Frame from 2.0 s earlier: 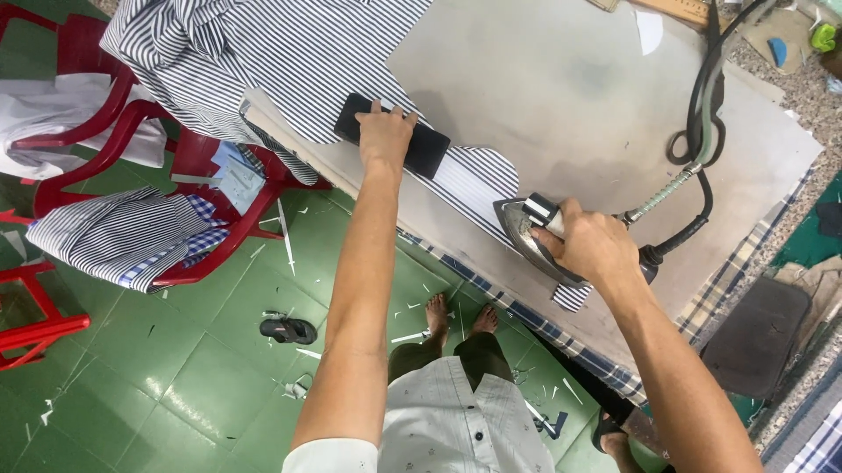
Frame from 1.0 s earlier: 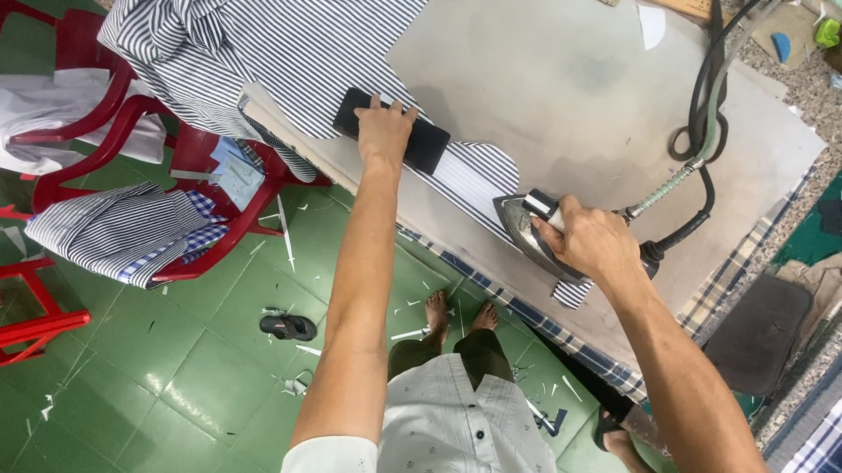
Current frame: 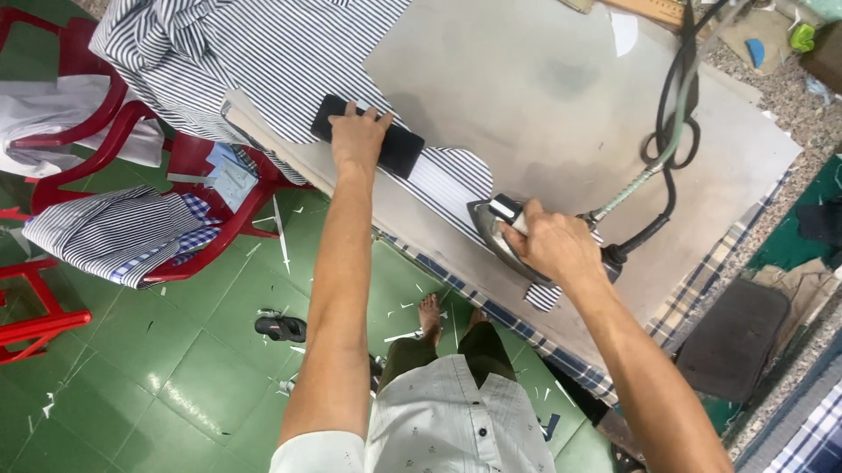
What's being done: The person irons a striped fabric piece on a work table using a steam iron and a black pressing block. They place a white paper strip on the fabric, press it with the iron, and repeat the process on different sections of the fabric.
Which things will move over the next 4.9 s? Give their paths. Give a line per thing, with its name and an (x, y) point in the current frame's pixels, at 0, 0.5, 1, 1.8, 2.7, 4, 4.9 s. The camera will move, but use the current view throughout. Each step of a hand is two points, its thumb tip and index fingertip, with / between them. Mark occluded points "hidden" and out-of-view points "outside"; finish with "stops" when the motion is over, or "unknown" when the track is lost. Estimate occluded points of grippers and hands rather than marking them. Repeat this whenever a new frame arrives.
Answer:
steam iron: (529, 243) (535, 242) (534, 232) (564, 265) (668, 272) (463, 197) (427, 170)
black pressing block: (367, 135) (393, 164) (385, 151) (457, 196) (565, 247) (543, 254) (540, 240)
left hand: (361, 147)/(388, 119) (392, 174)/(417, 152) (380, 183)/(406, 134) (477, 223)/(478, 187) (572, 274)/(565, 238) (575, 289)/(558, 272) (562, 283)/(554, 266)
right hand: (501, 232)/(530, 232) (513, 234)/(521, 207) (507, 229)/(526, 222) (533, 265)/(559, 265) (663, 323)/(691, 290) (434, 187)/(463, 178) (399, 158)/(431, 152)

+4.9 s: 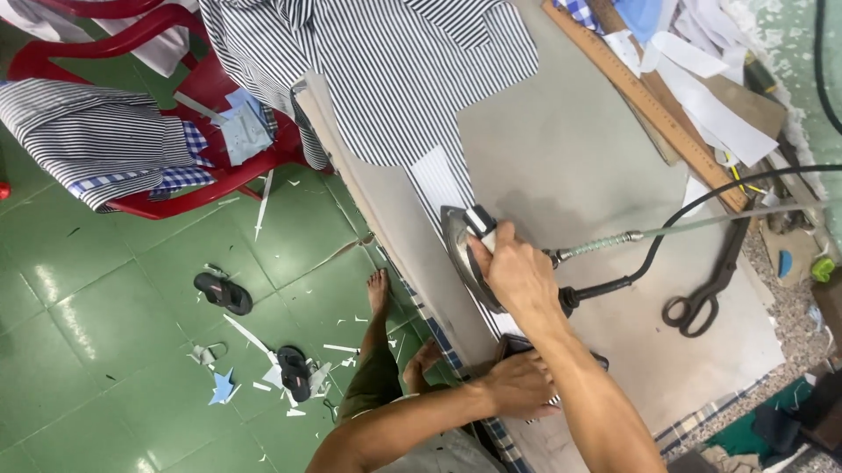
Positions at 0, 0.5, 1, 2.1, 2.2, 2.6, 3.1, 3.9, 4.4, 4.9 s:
steam iron: (489, 263) (456, 201) (466, 224) (428, 140) (431, 144) (441, 172) (433, 157) (413, 94) (542, 178) (480, 232)
black pressing block: (550, 357) (527, 352) (516, 329) (502, 295) (502, 294) (498, 298) (498, 302) (443, 224) (422, 142) (422, 143)
left hand: (560, 413)/(553, 387) (560, 374)/(568, 369) (519, 358)/(540, 350) (491, 325)/(530, 309) (491, 325)/(531, 309) (494, 328)/(529, 311) (497, 327)/(530, 314) (490, 258)/(508, 244) (425, 171)/(433, 138) (424, 158)/(434, 141)
right hand: (470, 241)/(499, 246) (439, 171)/(467, 182) (442, 203)/(473, 198) (410, 111)/(440, 112) (412, 113)/(442, 114) (414, 147)/(449, 150) (407, 132)/(442, 136) (378, 75)/(409, 76) (511, 171)/(554, 176) (456, 221)/(480, 212)

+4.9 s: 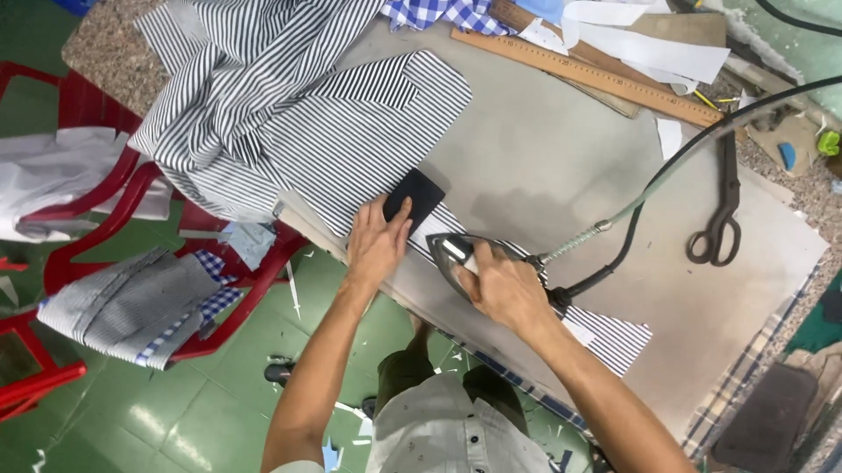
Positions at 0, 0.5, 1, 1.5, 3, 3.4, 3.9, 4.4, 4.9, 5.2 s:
steam iron: (484, 273) (523, 310) (578, 337) (556, 322) (564, 337) (610, 366) (622, 379) stops
black pressing block: (401, 210) (398, 223) (398, 223) (398, 223) (445, 252) (491, 279) (488, 276) (456, 259) (450, 254) (453, 253)
left hand: (408, 224)/(410, 204) (462, 282)/(459, 263) (479, 297)/(474, 271) (472, 295)/(473, 266) (446, 277)/(480, 248) (491, 300)/(528, 279) (491, 291)/(520, 273) (453, 276)/(489, 253) (445, 269)/(473, 242) (447, 268)/(473, 241)
right hand: (459, 275)/(476, 254) (497, 301)/(518, 294) (550, 341)/(572, 333) (528, 324)/(553, 313) (543, 330)/(563, 321) (589, 361)/(607, 351) (598, 372)/(615, 361) stops

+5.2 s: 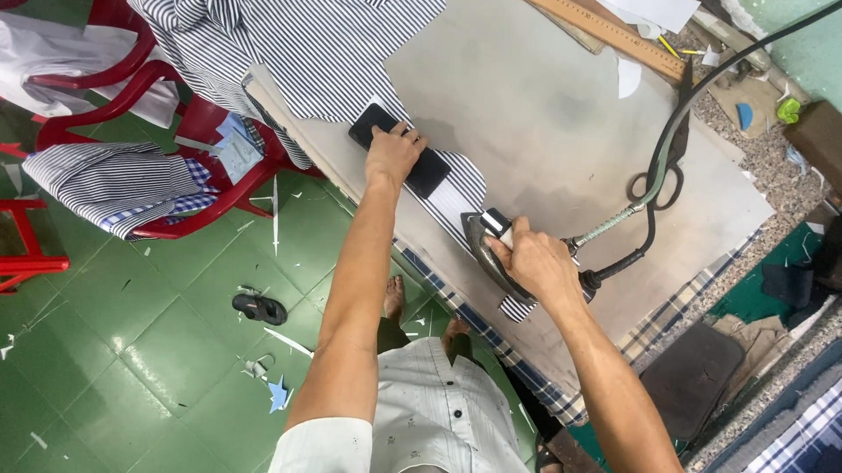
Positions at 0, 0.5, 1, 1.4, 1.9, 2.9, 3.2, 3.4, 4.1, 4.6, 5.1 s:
steam iron: (513, 258) (513, 256) (513, 256) (514, 255) (497, 233) (388, 121) (429, 171) (463, 204) (648, 325) (591, 259) (479, 69)
black pressing block: (400, 150) (399, 150) (399, 149) (399, 149) (356, 102) (306, 33) (329, 69) (368, 112) (585, 208) (636, 210) (636, 210)
left hand: (391, 162)/(422, 142) (395, 163)/(424, 143) (395, 162)/(424, 142) (394, 163)/(425, 142) (353, 130)/(380, 86) (324, 51)/(316, 7) (336, 94)/(363, 61) (367, 142)/(397, 116) (587, 233)/(618, 205) (559, 117)/(570, 87) (424, 131)/(412, 97)
right hand: (490, 243)/(517, 242) (487, 244)/(516, 243) (487, 244)/(515, 241) (488, 242)/(516, 240) (466, 214)/(496, 215) (344, 75)/(374, 85) (390, 138)/(417, 148) (427, 177)/(454, 187) (666, 302)/(682, 332) (589, 231)/(613, 248) (455, 17)/(482, 12)

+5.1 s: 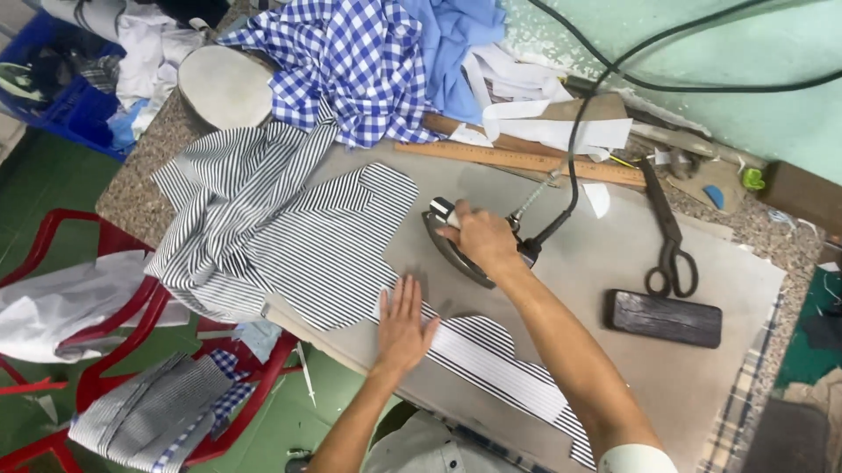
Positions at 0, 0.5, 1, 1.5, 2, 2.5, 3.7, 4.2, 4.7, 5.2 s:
steam iron: (471, 244) (468, 241) (470, 242) (470, 242) (470, 242) (470, 242) (470, 242) (470, 242) (470, 243) (556, 360)
small white half-round paper piece: (597, 200) (597, 200) (598, 193) (507, 360) (406, 373) (392, 376) (421, 372) (396, 308) stops
small white half-round paper piece: hidden hidden hidden hidden hidden hidden (444, 359) (428, 359) (354, 394) (438, 396)
left hand: (442, 320)/(420, 287) (441, 318)/(419, 281) (458, 357)/(440, 329) (502, 389)/(502, 369) (389, 379)/(395, 384) (374, 381)/(379, 386) (407, 378)/(414, 378) (420, 382)/(410, 354) (347, 407)/(348, 400) (453, 376)/(458, 365)
right hand: (441, 232)/(461, 214) (482, 260)/(493, 232) (608, 216)/(607, 203) (524, 370)/(515, 357) (469, 351)/(458, 352) (435, 355)/(421, 350) (453, 362)/(447, 357) (436, 366)/(434, 354) (447, 235)/(468, 227) (534, 358)/(562, 334)

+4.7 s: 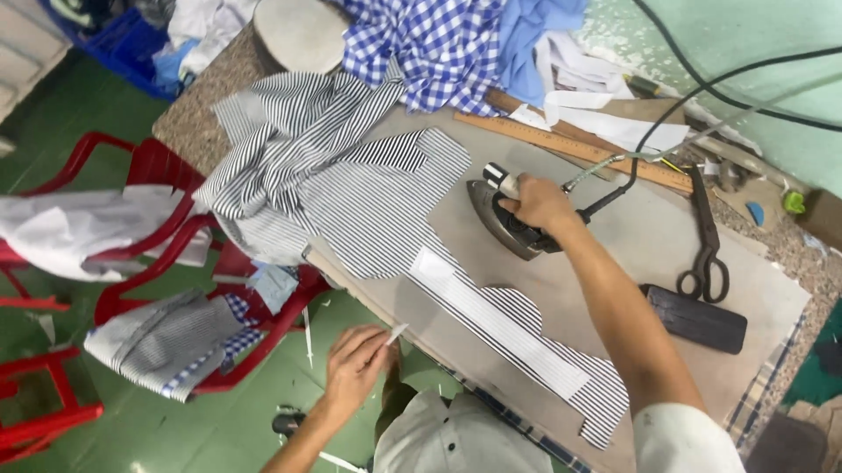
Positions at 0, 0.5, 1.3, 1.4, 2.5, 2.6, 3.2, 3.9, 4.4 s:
steam iron: (518, 215) (598, 328) (686, 422) (689, 425) (663, 415) (656, 413) (653, 413) (653, 414) (657, 407)
small white half-round paper piece: (396, 332) (471, 350) (574, 374) stops
left hand: (387, 344)/(390, 336) (488, 334)/(495, 324) (588, 429)/(579, 384) (585, 427)/(573, 381) (593, 433)/(581, 380) (593, 433)/(581, 380) (587, 433)/(575, 379) (585, 430)/(574, 379) (587, 426)/(578, 382)
right hand: (501, 202)/(521, 198) (585, 317)/(611, 303) (684, 425)/(695, 402) (689, 429)/(699, 403) (653, 431)/(663, 393) (646, 427)/(656, 392) (637, 425)/(662, 402) (639, 427)/(662, 405) (644, 418)/(660, 398)

